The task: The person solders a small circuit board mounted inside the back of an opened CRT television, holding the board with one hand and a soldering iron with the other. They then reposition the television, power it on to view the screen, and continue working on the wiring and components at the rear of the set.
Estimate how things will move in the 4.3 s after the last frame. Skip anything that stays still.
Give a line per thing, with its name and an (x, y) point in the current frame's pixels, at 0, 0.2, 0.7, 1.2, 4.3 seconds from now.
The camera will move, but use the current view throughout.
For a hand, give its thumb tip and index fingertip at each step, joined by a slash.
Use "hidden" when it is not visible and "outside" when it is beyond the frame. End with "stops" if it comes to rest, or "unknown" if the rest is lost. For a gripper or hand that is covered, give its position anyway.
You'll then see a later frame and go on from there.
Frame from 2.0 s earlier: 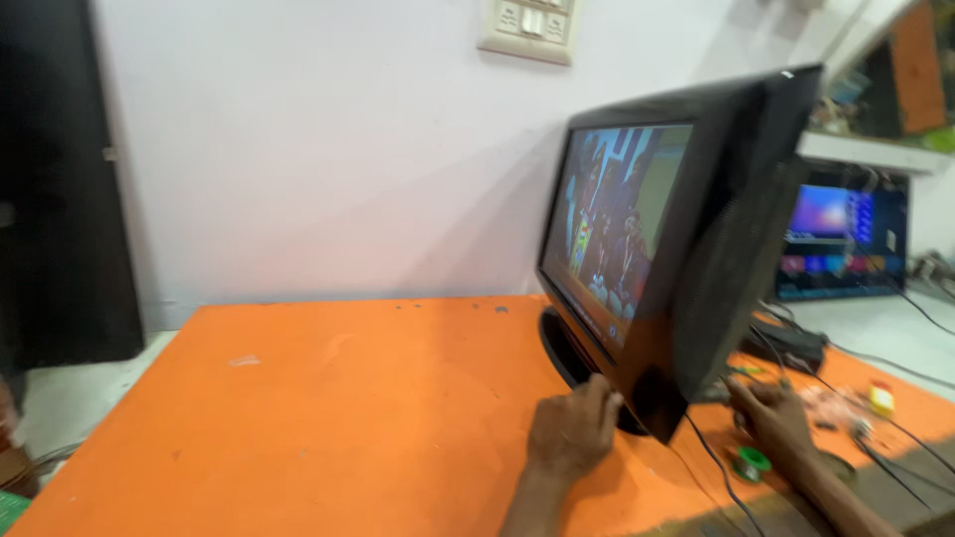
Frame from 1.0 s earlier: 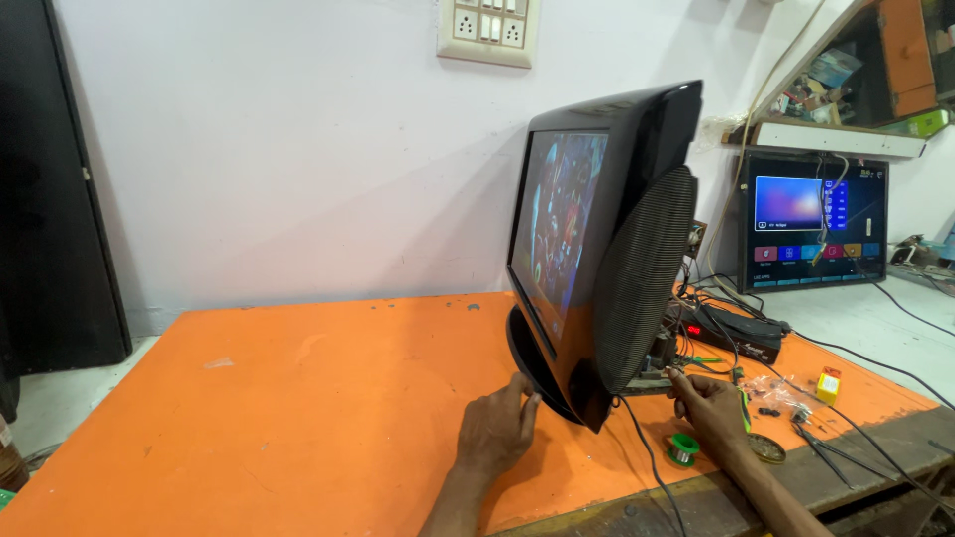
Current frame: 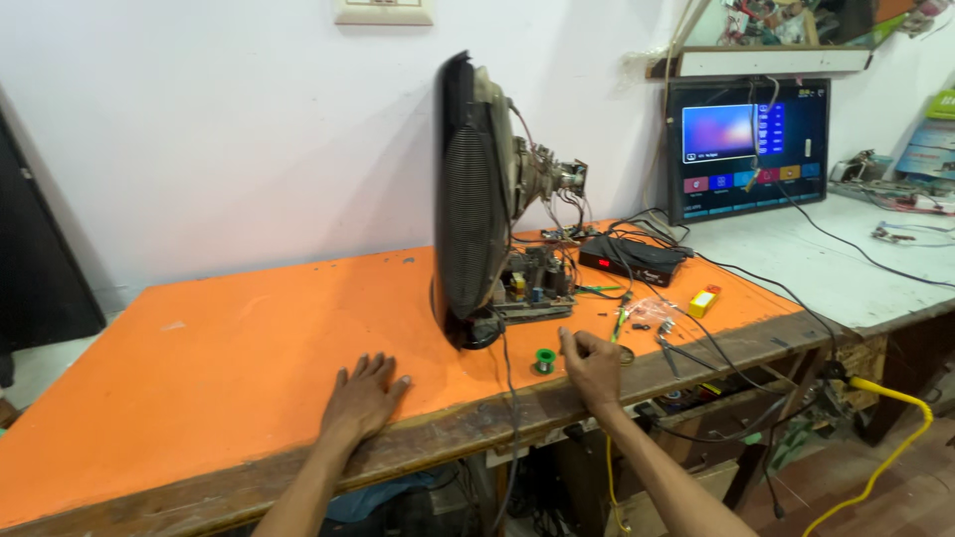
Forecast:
left hand: (408, 379)/(389, 355) (420, 378)/(398, 357) (438, 371)/(408, 345) (588, 375)/(600, 339) (502, 316)/(517, 302)
right hand: (563, 330)/(570, 354) (570, 340)/(574, 367) (653, 308)/(624, 297) (633, 365)/(643, 333) (647, 284)/(662, 267)

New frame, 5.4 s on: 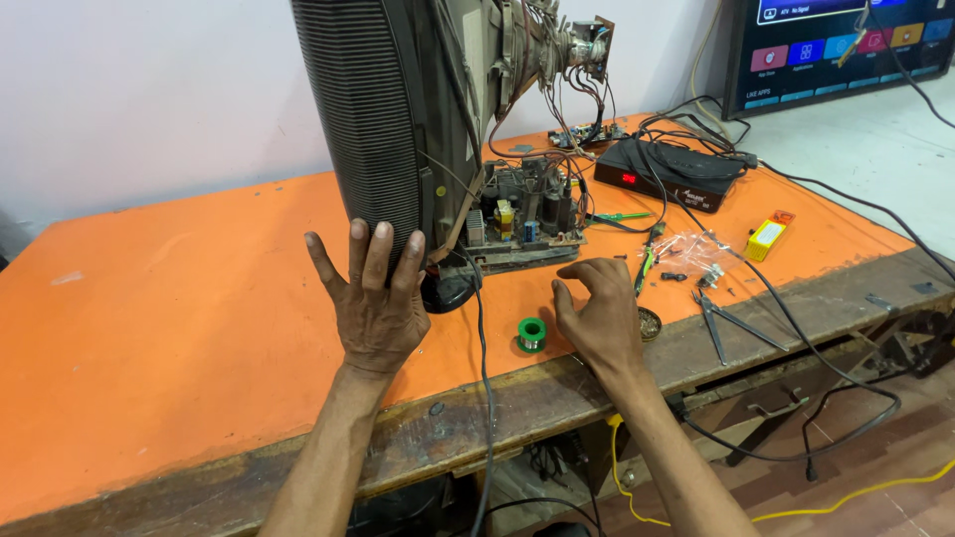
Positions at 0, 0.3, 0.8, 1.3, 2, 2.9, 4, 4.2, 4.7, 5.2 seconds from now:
black power cord: (485, 373) (485, 373) (485, 373) (479, 385) (507, 382) (527, 381) (532, 388) (531, 388) (543, 391) (571, 399)
left hand: (416, 261)/(420, 237) (417, 261)/(410, 238) (436, 302)/(405, 281) (454, 325)/(464, 304) (438, 334)/(441, 324) (435, 322)/(444, 311) (436, 322)/(451, 303) (437, 321)/(450, 305) (436, 323)/(449, 307) (433, 335)/(443, 322)
right hand: (560, 285)/(568, 276) (584, 263)/(592, 278) (600, 254)/(604, 296) (469, 321)/(485, 300) (487, 275)/(487, 264) (478, 260)/(467, 246) (480, 270)/(467, 259) (477, 275)/(468, 265) (489, 270)/(482, 254) (514, 272)/(514, 262)

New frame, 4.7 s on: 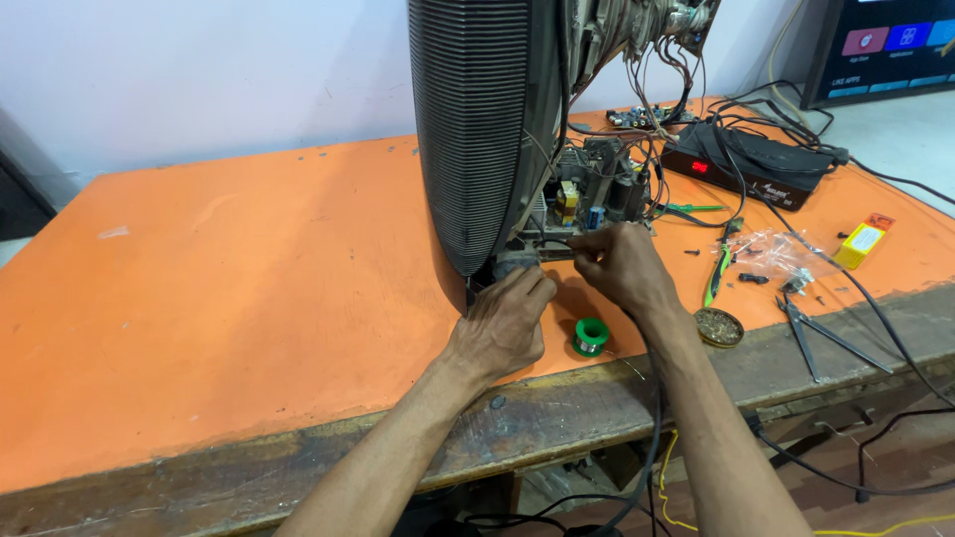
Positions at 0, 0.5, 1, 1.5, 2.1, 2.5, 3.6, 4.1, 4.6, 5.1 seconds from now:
black power cord: (658, 406) (680, 412) (724, 425) (724, 434) (718, 440) (695, 457) (677, 258) (741, 366) stops
green solder wire spool: (589, 337) (589, 337) (589, 337) (589, 337) (589, 337) (589, 337) (589, 337) (628, 300) (624, 291) (626, 291)
thin green screwdriver: (692, 207) (692, 207) (692, 207) (692, 207) (692, 207) (692, 207) (692, 207) (692, 207) (683, 212) (790, 153)
left hand: (523, 315)/(541, 299) (525, 330)/(539, 317) (521, 326)/(533, 316) (523, 325)/(539, 314) (520, 332)/(530, 325) (508, 342)/(522, 334) (554, 343)/(570, 329) (663, 320)/(681, 292) (653, 298)/(656, 282) (651, 303)/(655, 283)
right hand: (580, 259)/(572, 240) (605, 263)/(604, 252) (645, 286)/(646, 291) (655, 246)/(677, 251) (653, 249)/(678, 244) (643, 246)/(671, 248) (704, 231)/(713, 233) (755, 251)/(754, 225) (722, 210)/(707, 197) (807, 156)/(813, 147)

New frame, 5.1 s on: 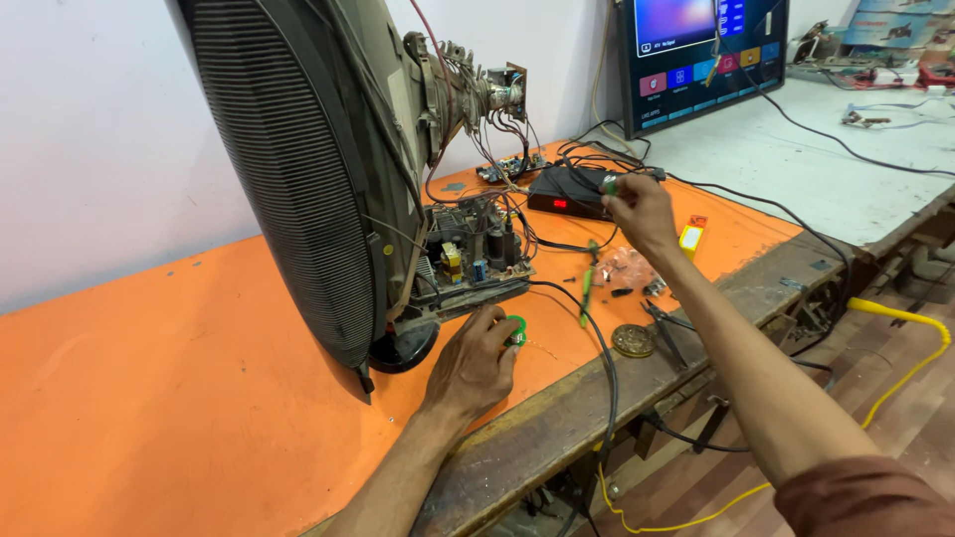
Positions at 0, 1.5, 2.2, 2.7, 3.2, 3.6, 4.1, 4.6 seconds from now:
thin green screwdriver: (609, 186) (628, 265) (625, 265) (627, 265) (644, 254) stops
right hand: (603, 198)/(606, 190) (625, 272)/(619, 266) (623, 274)/(618, 267) (628, 274)/(624, 267) (641, 260)/(642, 252) (645, 258)/(646, 250) stops

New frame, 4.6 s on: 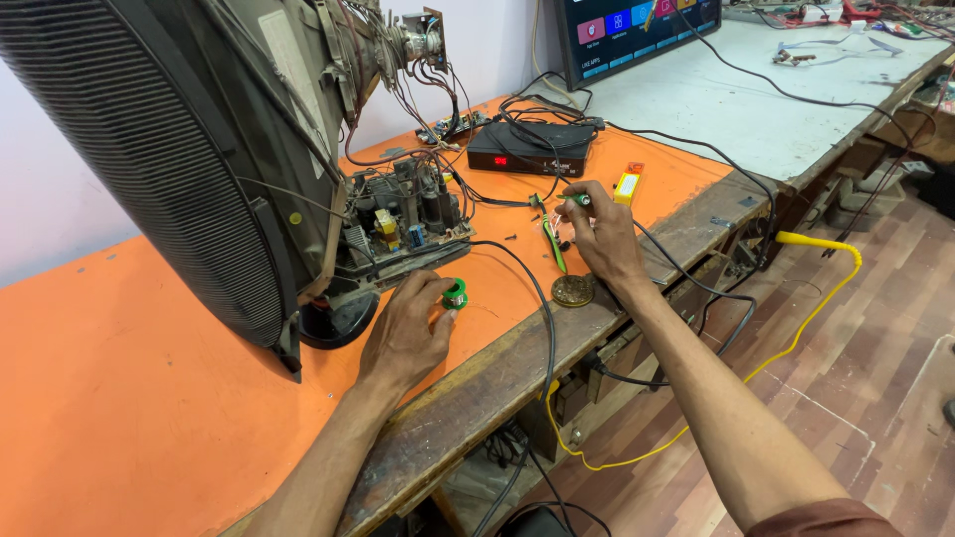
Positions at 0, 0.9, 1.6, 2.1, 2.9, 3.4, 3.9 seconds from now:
thin green screwdriver: (577, 198) (580, 197) (581, 196) (584, 195) (611, 175) (612, 179) (627, 181)
left hand: (450, 313)/(452, 285) (452, 313)/(453, 284) (454, 311)/(455, 283) (456, 311)/(457, 285) (455, 307)/(452, 267) (566, 331)/(579, 311) unknown
right hand: (568, 201)/(569, 194) (571, 200)/(572, 192) (574, 198)/(574, 191) (576, 196)/(574, 189) (609, 171)/(606, 169) (609, 172)/(607, 173) (630, 172)/(629, 170)

